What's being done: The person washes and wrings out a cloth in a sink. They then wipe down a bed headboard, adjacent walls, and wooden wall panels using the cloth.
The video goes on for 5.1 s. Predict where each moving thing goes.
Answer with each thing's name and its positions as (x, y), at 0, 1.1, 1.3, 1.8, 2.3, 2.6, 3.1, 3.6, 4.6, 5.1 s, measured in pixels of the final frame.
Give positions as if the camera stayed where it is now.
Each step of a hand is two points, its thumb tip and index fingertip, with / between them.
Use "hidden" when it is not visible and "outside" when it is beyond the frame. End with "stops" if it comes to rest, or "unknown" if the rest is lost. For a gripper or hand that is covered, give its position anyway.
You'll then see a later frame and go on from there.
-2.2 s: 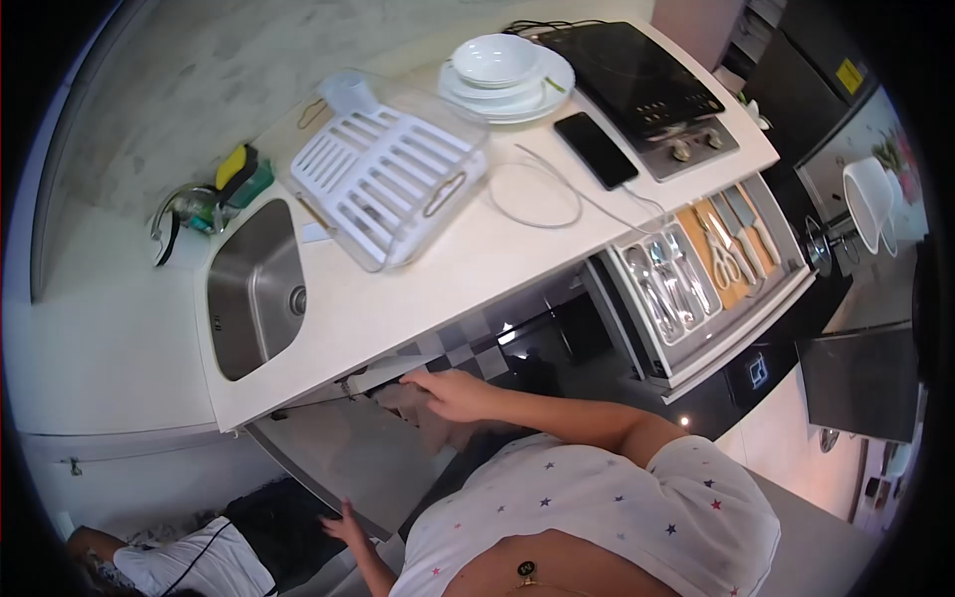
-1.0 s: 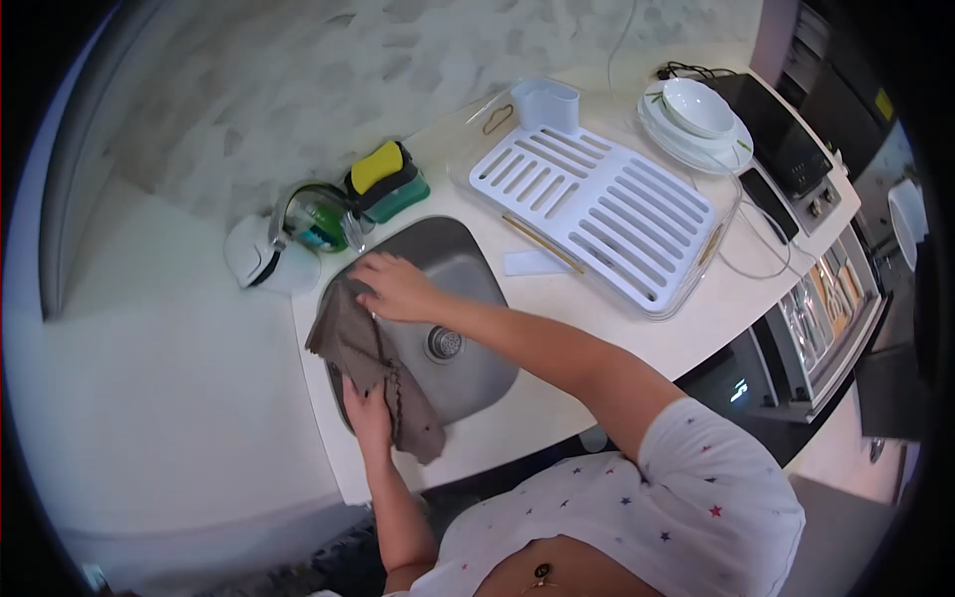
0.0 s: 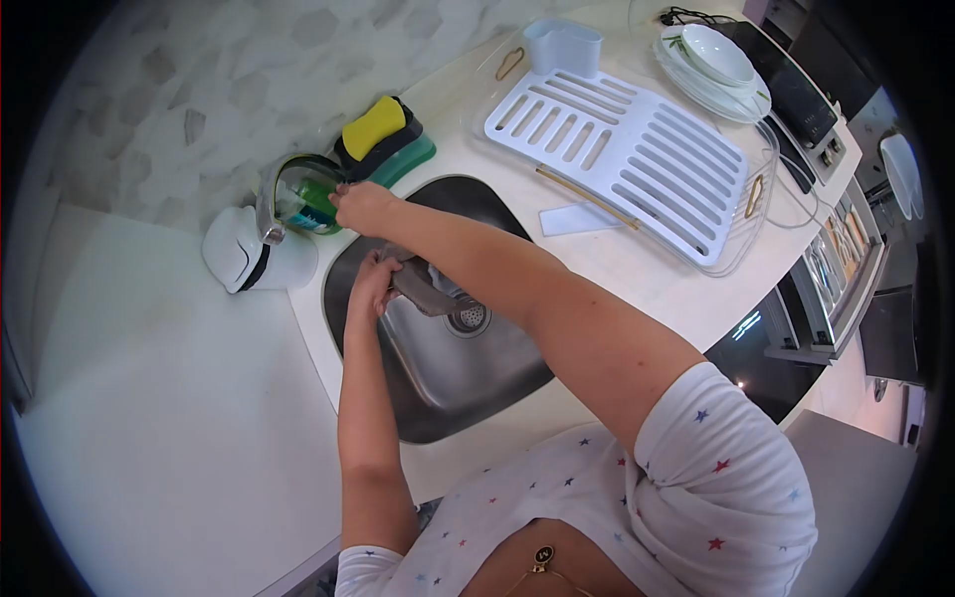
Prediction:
brown cloth: (424, 287) (403, 301) (423, 290) (424, 290) (414, 286) (417, 288) (430, 304) (421, 288) hidden hidden
chrome faucet handle: (339, 193) (352, 204) stops
left hand: (397, 262)/(390, 251) (363, 264)/(378, 255) (377, 275)/(398, 265) (397, 283)/(410, 274) (388, 271)/(413, 264) (394, 277)/(407, 265) (403, 295)/(419, 285) (397, 273)/(396, 271) (486, 313)/(493, 315) (517, 325)/(520, 322)
right hand: (353, 219)/(349, 214) (387, 266)/(390, 256) (384, 291)/(394, 285) (412, 257)/(411, 270) (405, 263)/(410, 266) (364, 219)/(363, 236) (368, 230)/(380, 234) (419, 265)/(422, 258) (406, 272)/(394, 285) (458, 326)/(457, 333)

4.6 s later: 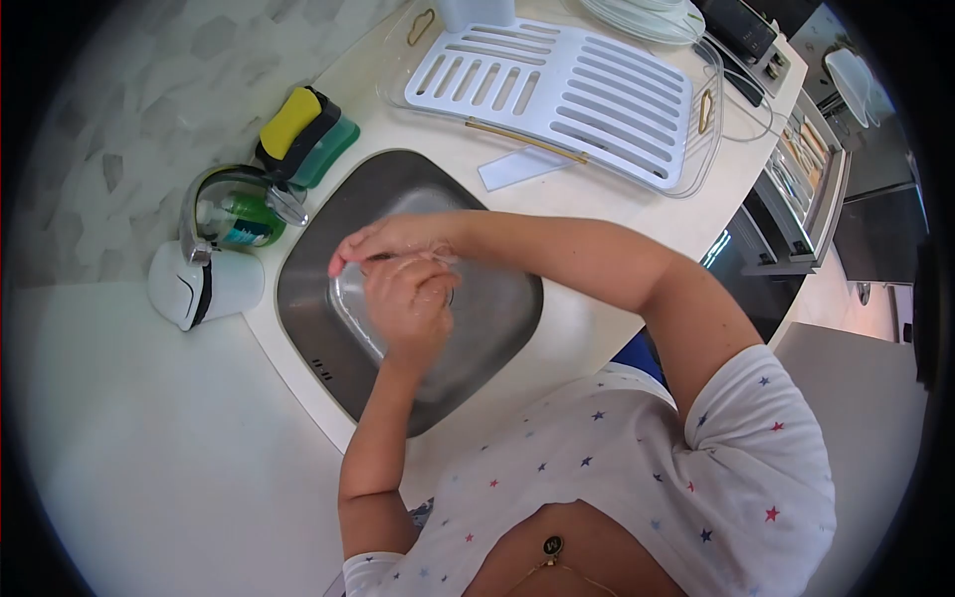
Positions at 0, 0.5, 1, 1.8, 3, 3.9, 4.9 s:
brown cloth: hidden hidden hidden (712, 318) (877, 290) (916, 266) (918, 320)
left hand: (440, 284)/(447, 284) (480, 291)/(482, 287) (517, 291)/(514, 273) (445, 346)/(408, 310) (870, 263)/(872, 278) (914, 248)/(914, 260) unknown
right hand: (345, 260)/(336, 277) (417, 306)/(418, 313) (446, 307)/(444, 305) (730, 260)/(712, 254) (890, 297)/(885, 286) unknown

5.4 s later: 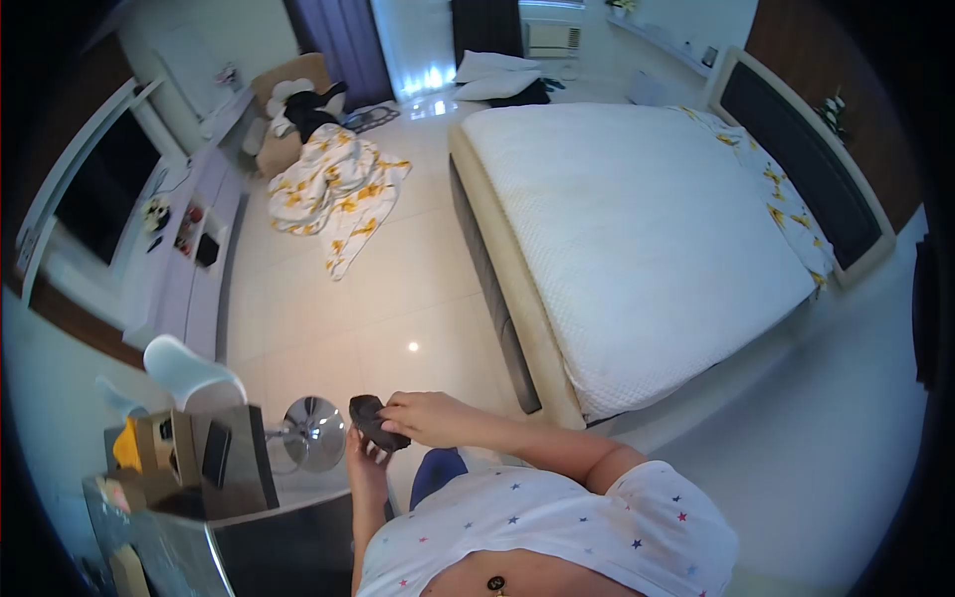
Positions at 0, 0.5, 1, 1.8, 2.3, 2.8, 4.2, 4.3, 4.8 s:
brown cloth: (376, 422) (421, 242) (495, 158) (565, 132) (777, 51) hidden (746, 40) (748, 39) (765, 40)
left hand: (351, 432)/(365, 420) (418, 228)/(433, 238) (483, 148)/(490, 161) (540, 108)/(552, 108) (405, 38)/(404, 36) unknown
right hand: (388, 428)/(385, 418) (439, 216)/(438, 226) (500, 143)/(503, 152) (584, 118)/(580, 130) (751, 61)/(770, 67) unknown

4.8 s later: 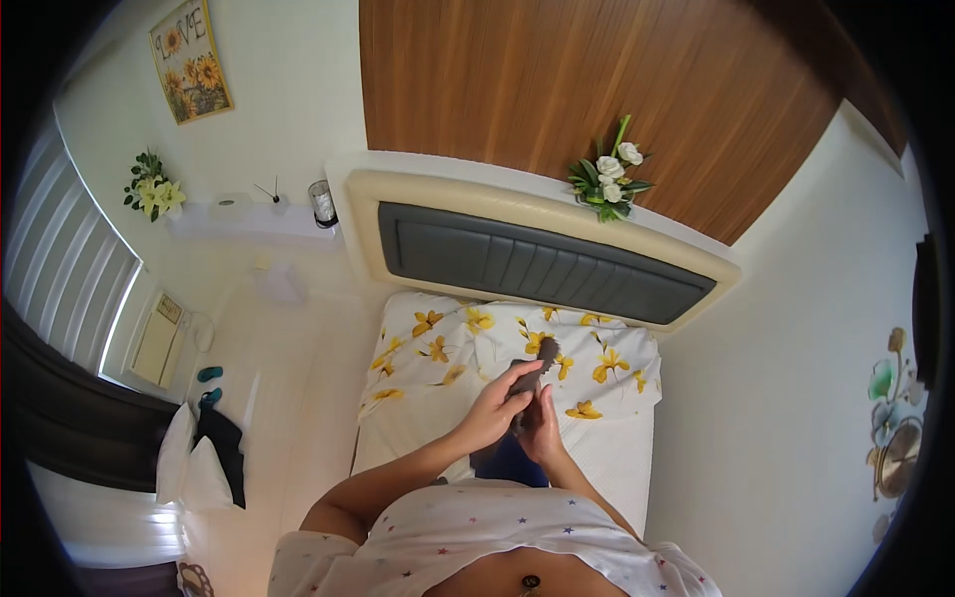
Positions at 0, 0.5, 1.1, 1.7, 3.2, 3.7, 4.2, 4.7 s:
brown cloth: (528, 382) (541, 182) (456, 166) (514, 180) (397, 166) (490, 176) (393, 135) (350, 165)
left hand: (525, 392)/(540, 364) (454, 200)/(454, 197) (438, 176)/(425, 163) (417, 188)/(400, 172) (382, 188)/(366, 166) (381, 190)/(374, 164) (406, 141)/(396, 137) (355, 171)/(355, 165)
right hand: (548, 383)/(515, 375) (536, 189)/(541, 185) (451, 173)/(455, 164) (499, 181)/(508, 171) (375, 171)/(375, 160) (480, 176)/(487, 171) (454, 173)/(462, 170) (467, 191)/(480, 180)

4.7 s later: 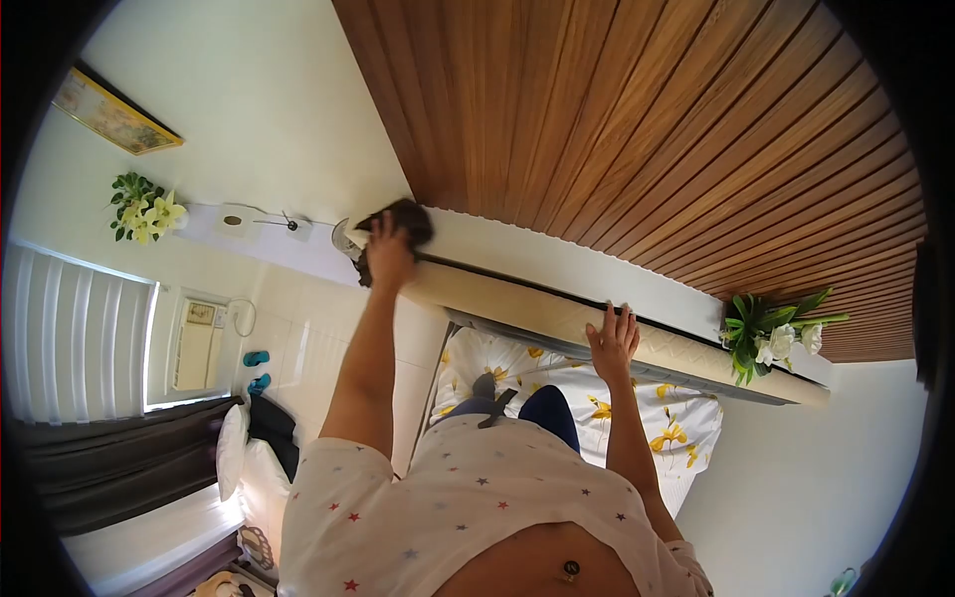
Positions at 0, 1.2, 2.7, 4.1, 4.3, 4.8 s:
brown cloth: (395, 233) (512, 294) (795, 424) (738, 336) (753, 341) (752, 349)
white rose arrangement in a pot: (773, 334) (773, 334) (746, 318) (607, 280) (602, 280) (607, 274)
left hand: (404, 245)/(403, 231) (473, 282)/(477, 264) (712, 329)/(712, 316) (590, 303)/(571, 285) (583, 301)/(570, 283) (595, 286)/(587, 271)
right hand: (589, 328)/(612, 304) (538, 326)/(548, 294) (804, 422)/(795, 422) (719, 341)/(729, 318) (740, 343)/(752, 323) (744, 346)/(750, 333)

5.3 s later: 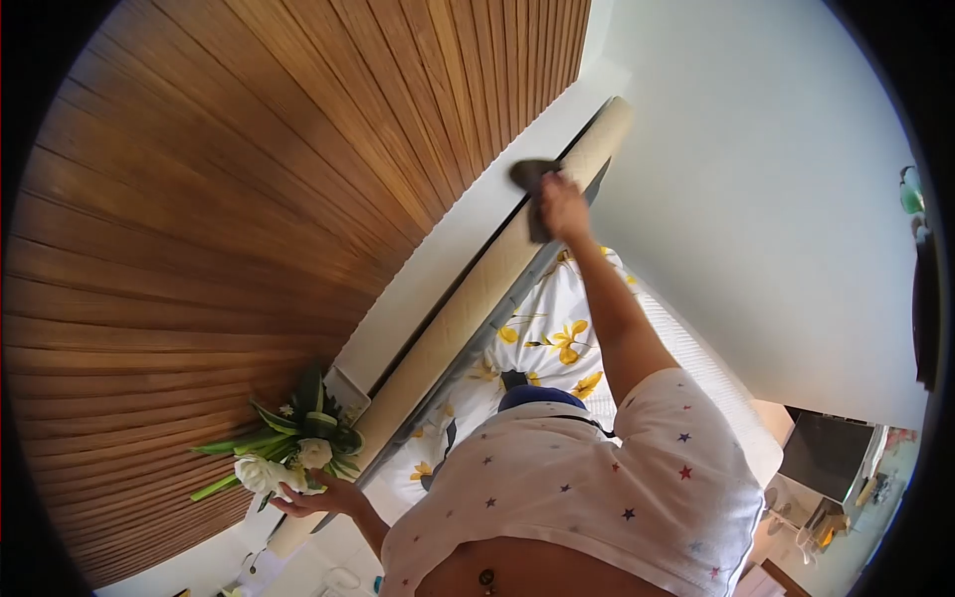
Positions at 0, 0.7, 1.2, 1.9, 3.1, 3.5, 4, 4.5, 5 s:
brown cloth: (537, 194) (491, 204) (554, 154) (525, 191) (602, 86) (602, 102) hidden (615, 78) outside
left hand: (305, 469)/(279, 480) (459, 313)/(443, 285) (460, 313)/(446, 288) (457, 313)/(440, 290) (519, 201)/(510, 189) (514, 213)/(504, 202) stops
right hand: (539, 205)/(540, 182) (494, 228)/(496, 206) (538, 166)/(546, 152) (510, 223)/(513, 202) (589, 91)/(583, 82) (587, 80)/(583, 81) unknown

